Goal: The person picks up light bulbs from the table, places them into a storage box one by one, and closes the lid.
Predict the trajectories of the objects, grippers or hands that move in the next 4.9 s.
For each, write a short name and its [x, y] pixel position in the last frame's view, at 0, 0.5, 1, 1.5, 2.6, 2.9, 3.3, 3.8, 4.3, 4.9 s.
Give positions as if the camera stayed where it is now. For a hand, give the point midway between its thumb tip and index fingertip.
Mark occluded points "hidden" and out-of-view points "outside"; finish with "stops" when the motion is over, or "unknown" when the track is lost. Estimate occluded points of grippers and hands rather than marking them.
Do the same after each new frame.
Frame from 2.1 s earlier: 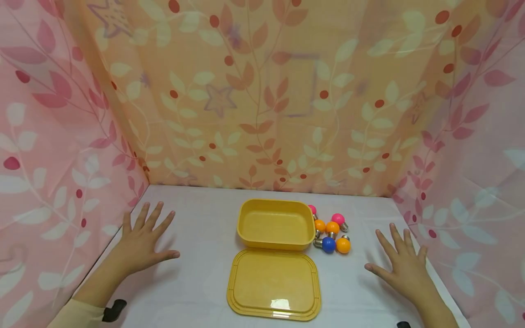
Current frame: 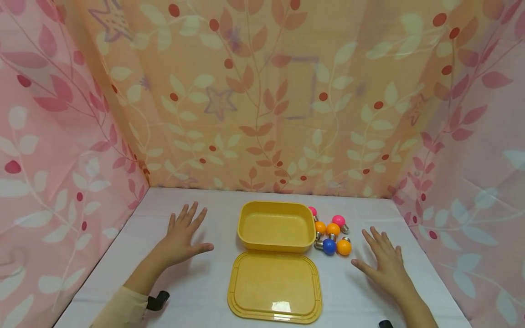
left hand: [207, 229] [218, 227] [227, 222] [236, 223] [242, 227] stops
right hand: [357, 246] [353, 245] [350, 244] [351, 245] [352, 246] [349, 248] [347, 249] [345, 249] [348, 250] [350, 247]

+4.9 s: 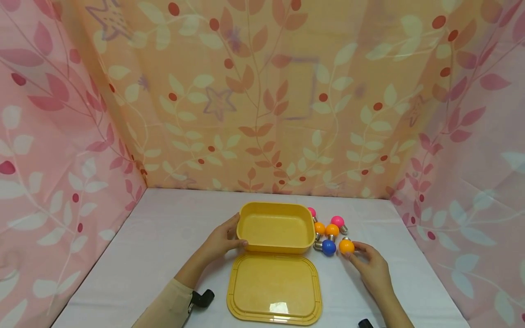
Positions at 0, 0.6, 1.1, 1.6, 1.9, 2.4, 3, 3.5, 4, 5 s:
orange light bulb: [347, 247] [347, 246] [348, 246] [350, 241] [346, 241] [338, 232] [318, 224] [301, 215] [285, 208] [261, 214]
right hand: [349, 248] [351, 248] [351, 247] [353, 244] [349, 243] [340, 235] [320, 227] [301, 216] [285, 209] [261, 215]

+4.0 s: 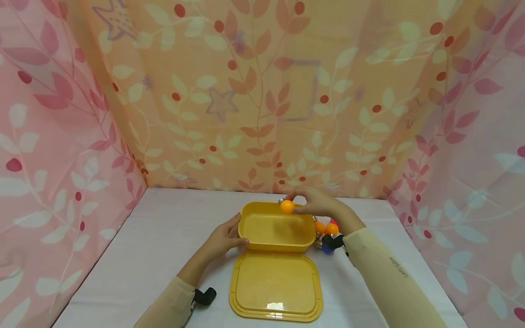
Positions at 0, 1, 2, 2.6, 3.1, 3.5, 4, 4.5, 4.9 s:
orange light bulb: [287, 207] [263, 213] [258, 221] stops
right hand: [287, 208] [263, 214] [258, 220] [257, 219] [262, 213] [268, 209] [280, 216] [291, 226] [300, 226]

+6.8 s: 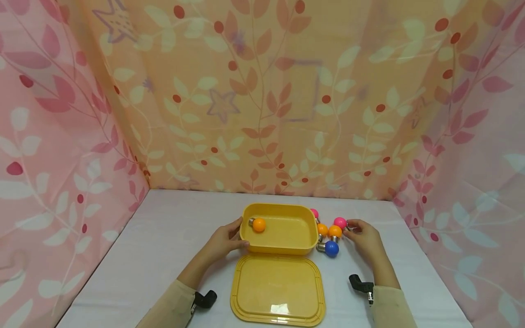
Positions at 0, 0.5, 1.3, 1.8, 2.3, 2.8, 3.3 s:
pink light bulb: [340, 224] [340, 224] [343, 221] [344, 214] [327, 204] [310, 197] [291, 197]
right hand: [345, 228] [345, 229] [348, 225] [350, 218] [335, 208] [317, 199] [298, 198]

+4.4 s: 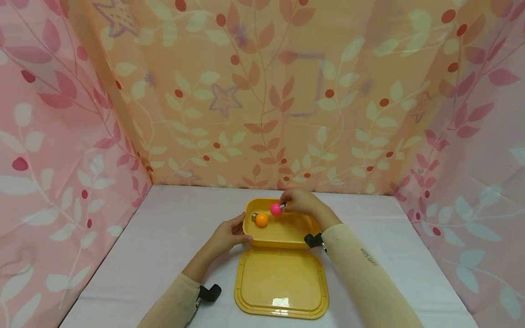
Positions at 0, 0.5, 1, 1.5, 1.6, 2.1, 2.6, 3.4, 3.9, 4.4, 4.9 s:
right hand: [280, 210] [275, 211] [273, 214] [274, 213] [275, 212] [289, 210] [303, 215] [324, 220] [334, 219] stops

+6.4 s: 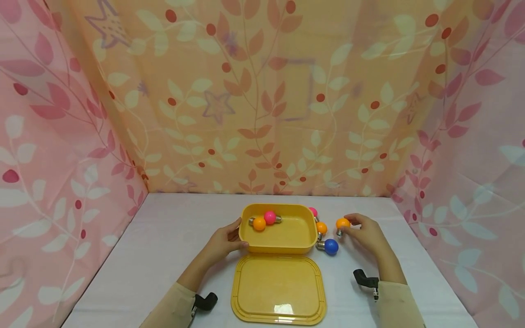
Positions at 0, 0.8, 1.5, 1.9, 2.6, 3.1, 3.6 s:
orange light bulb: [342, 225] [339, 217] [325, 216] [319, 212] [303, 208] [293, 208] [288, 212]
right hand: [342, 223] [339, 216] [325, 215] [319, 211] [302, 208] [292, 207] [288, 211]

